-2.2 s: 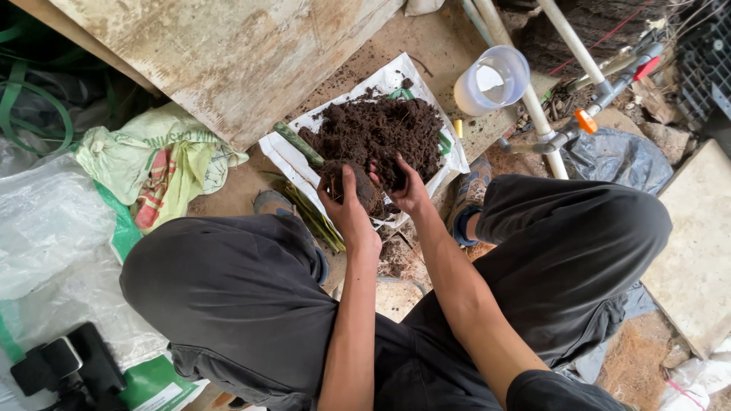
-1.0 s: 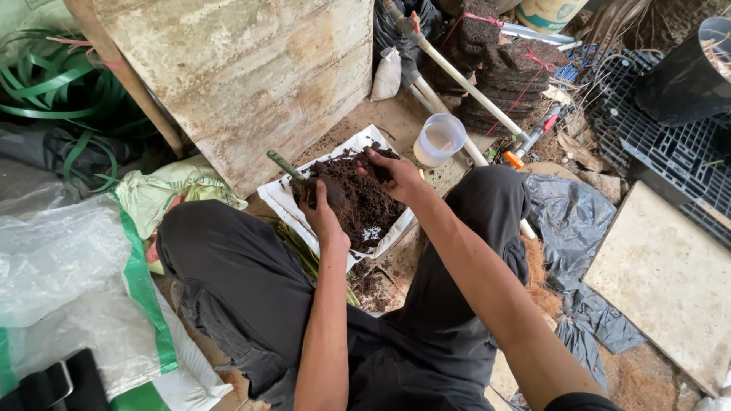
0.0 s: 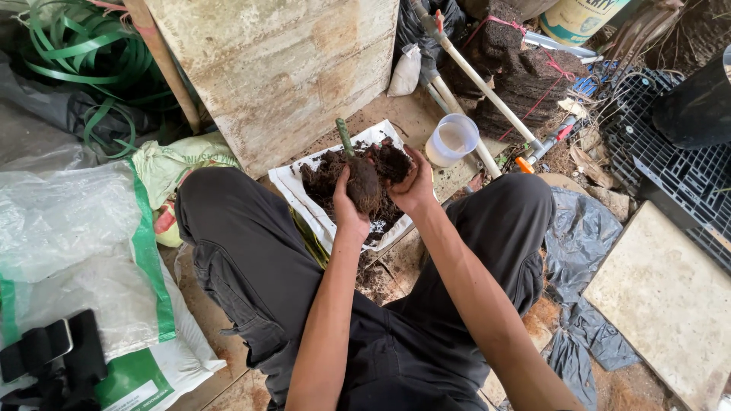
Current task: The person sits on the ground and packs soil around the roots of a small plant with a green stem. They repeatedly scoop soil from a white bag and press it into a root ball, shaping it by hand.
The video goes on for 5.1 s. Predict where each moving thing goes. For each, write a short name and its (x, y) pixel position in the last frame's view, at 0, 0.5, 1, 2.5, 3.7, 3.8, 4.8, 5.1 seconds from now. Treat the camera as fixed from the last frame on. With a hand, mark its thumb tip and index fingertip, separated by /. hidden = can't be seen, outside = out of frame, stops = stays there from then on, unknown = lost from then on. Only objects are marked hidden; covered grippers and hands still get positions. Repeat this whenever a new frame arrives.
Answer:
green-stemmed plant with soil root ball: (362, 179) (364, 177) (363, 180) (371, 166) (377, 154) (375, 153) (384, 165) (382, 160)
left hand: (346, 168)/(359, 165) (344, 172)/(357, 165) (347, 172)/(353, 165) (357, 152)/(359, 148) (352, 134)/(362, 131) (352, 131)/(364, 128) (366, 147)/(373, 135) (344, 141)/(373, 142)
right hand: (411, 149)/(399, 144) (415, 149)/(396, 146) (402, 151)/(381, 147) (410, 143)/(387, 129) (417, 122)/(380, 136) (417, 121)/(381, 135) (388, 138)/(380, 144) (402, 122)/(378, 134)

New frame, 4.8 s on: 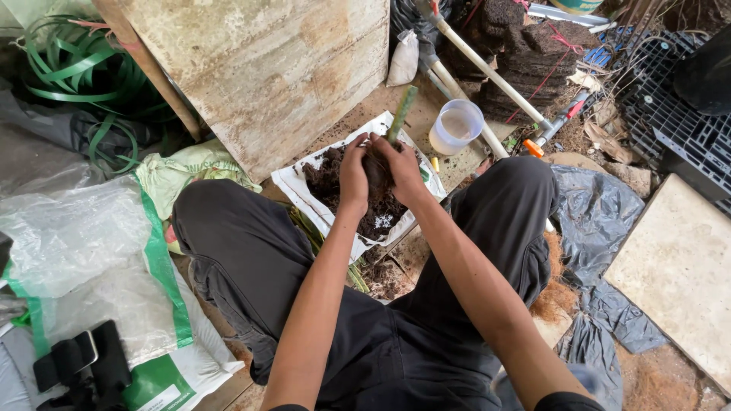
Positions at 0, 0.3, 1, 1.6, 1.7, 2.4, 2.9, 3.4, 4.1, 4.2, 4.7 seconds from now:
left hand: (359, 147)/(367, 134) (337, 142)/(366, 140) (353, 142)/(378, 141) (322, 139)/(348, 135) (315, 139)/(339, 136) (359, 133)/(364, 137) (356, 133)/(364, 135) (372, 140)/(365, 130) (376, 142)/(368, 134) (380, 147)/(371, 136) (382, 147)/(372, 135)
right hand: (379, 135)/(373, 142) (392, 119)/(370, 133) (383, 144)/(369, 142) (397, 128)/(381, 131) (392, 127)/(376, 137) (387, 131)/(375, 119) (387, 126)/(372, 127) (381, 135)/(371, 145) (381, 140)/(370, 150) (382, 139)/(371, 149) (383, 140)/(375, 144)

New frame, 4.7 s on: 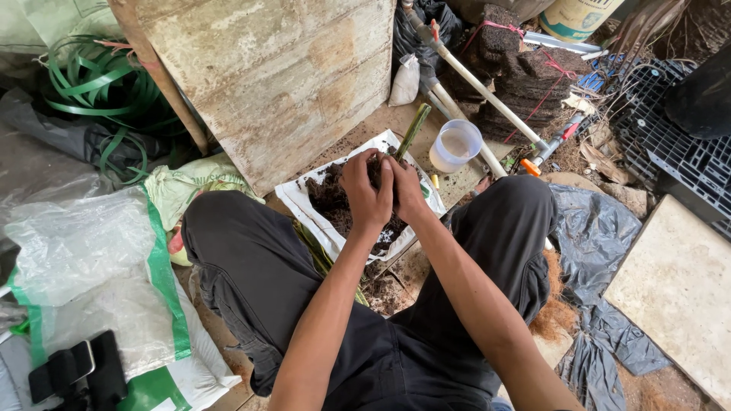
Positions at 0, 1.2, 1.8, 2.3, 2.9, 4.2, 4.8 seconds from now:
left hand: (386, 163)/(376, 151) (369, 158)/(364, 151) (341, 161)/(360, 161) (358, 148)/(358, 142) (395, 163)/(380, 140) (393, 163)/(383, 137) (380, 153)/(382, 154)
right hand: (387, 156)/(379, 160) (389, 154)/(377, 160) (373, 164)/(372, 164) (400, 146)/(382, 146) (403, 145)/(391, 145) (411, 142)/(394, 142) (410, 146)/(390, 148)

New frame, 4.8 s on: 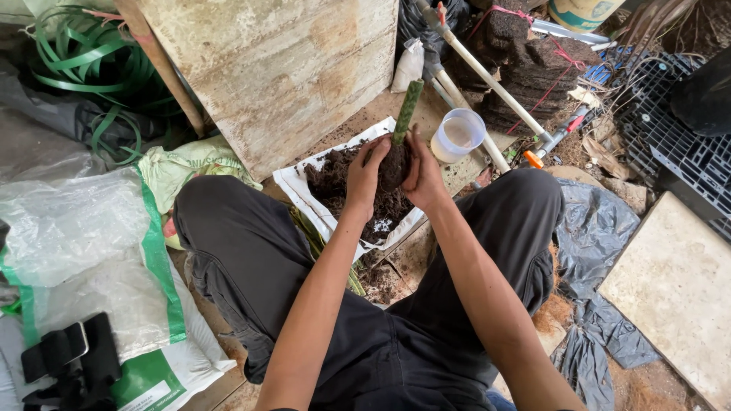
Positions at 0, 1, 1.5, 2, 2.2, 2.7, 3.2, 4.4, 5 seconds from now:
green-stemmed plant with soil root ball: (393, 161) (386, 165) (387, 165) (387, 162) (390, 155) (384, 153) (382, 154) stops
left hand: (386, 144)/(387, 144) (369, 140)/(381, 148) (388, 150)/(384, 147) (371, 140)/(378, 144) (370, 136)/(374, 141) (387, 144)/(374, 140) (364, 140)/(374, 137) (385, 155)/(378, 131) (384, 160)/(377, 131)
right hand: (416, 137)/(394, 139) (395, 148)/(383, 143) (400, 144)/(386, 137) (401, 139)/(386, 129) (407, 138)/(394, 126) (402, 136)/(391, 129) (396, 144)/(389, 128) (417, 135)/(393, 133) (406, 142)/(386, 128)

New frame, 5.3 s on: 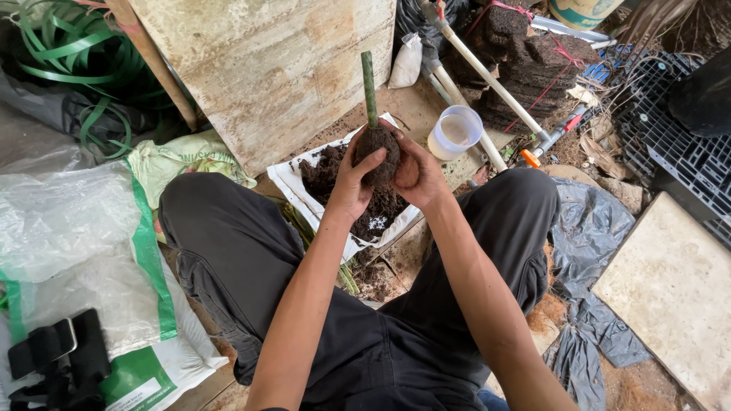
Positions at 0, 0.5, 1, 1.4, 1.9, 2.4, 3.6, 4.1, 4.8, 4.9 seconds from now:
green-stemmed plant with soil root ball: (376, 154) (394, 154) (393, 154) (392, 156) (394, 151) (401, 157) (394, 154) (387, 150) (388, 149) (395, 158)
left hand: (379, 155)/(374, 127) (405, 162)/(379, 123) (416, 168)/(383, 127) (407, 164)/(388, 131) (406, 164)/(381, 126) (420, 173)/(400, 128) (402, 161)/(393, 130) (385, 149)/(384, 128) (359, 138)/(381, 123) (367, 140)/(384, 123)
right hand: (403, 137)/(383, 125) (395, 140)/(394, 132) (407, 132)/(394, 129) (410, 135)/(393, 138) (421, 132)/(401, 132) (420, 135)/(405, 133) (407, 141)/(396, 139) (407, 137)/(395, 131) (402, 142)/(392, 127) (410, 135)/(395, 129)

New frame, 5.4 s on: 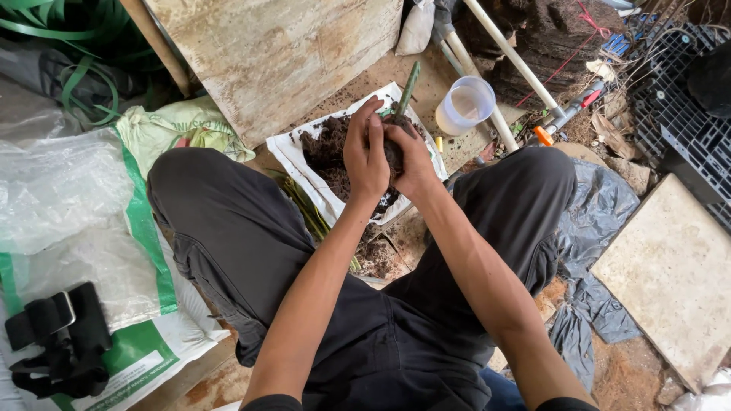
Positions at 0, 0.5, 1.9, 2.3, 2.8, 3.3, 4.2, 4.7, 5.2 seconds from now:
green-stemmed plant with soil root ball: (393, 145) (389, 154) (347, 146) stops
left hand: (375, 120)/(379, 103) (369, 115)/(373, 96) (360, 132)/(340, 137) (357, 132)/(339, 137) (357, 133)/(338, 137) (360, 137)/(338, 143) (359, 138)/(341, 141) (360, 137)/(341, 141) (363, 137)/(346, 140)
right hand: (387, 127)/(382, 120) (390, 123)/(384, 119) (382, 182)/(387, 171) (388, 189)/(385, 176) (396, 154)/(397, 161) (374, 153)/(379, 140) (371, 172)/(386, 168) (384, 151)/(380, 159) (387, 157)/(384, 158)

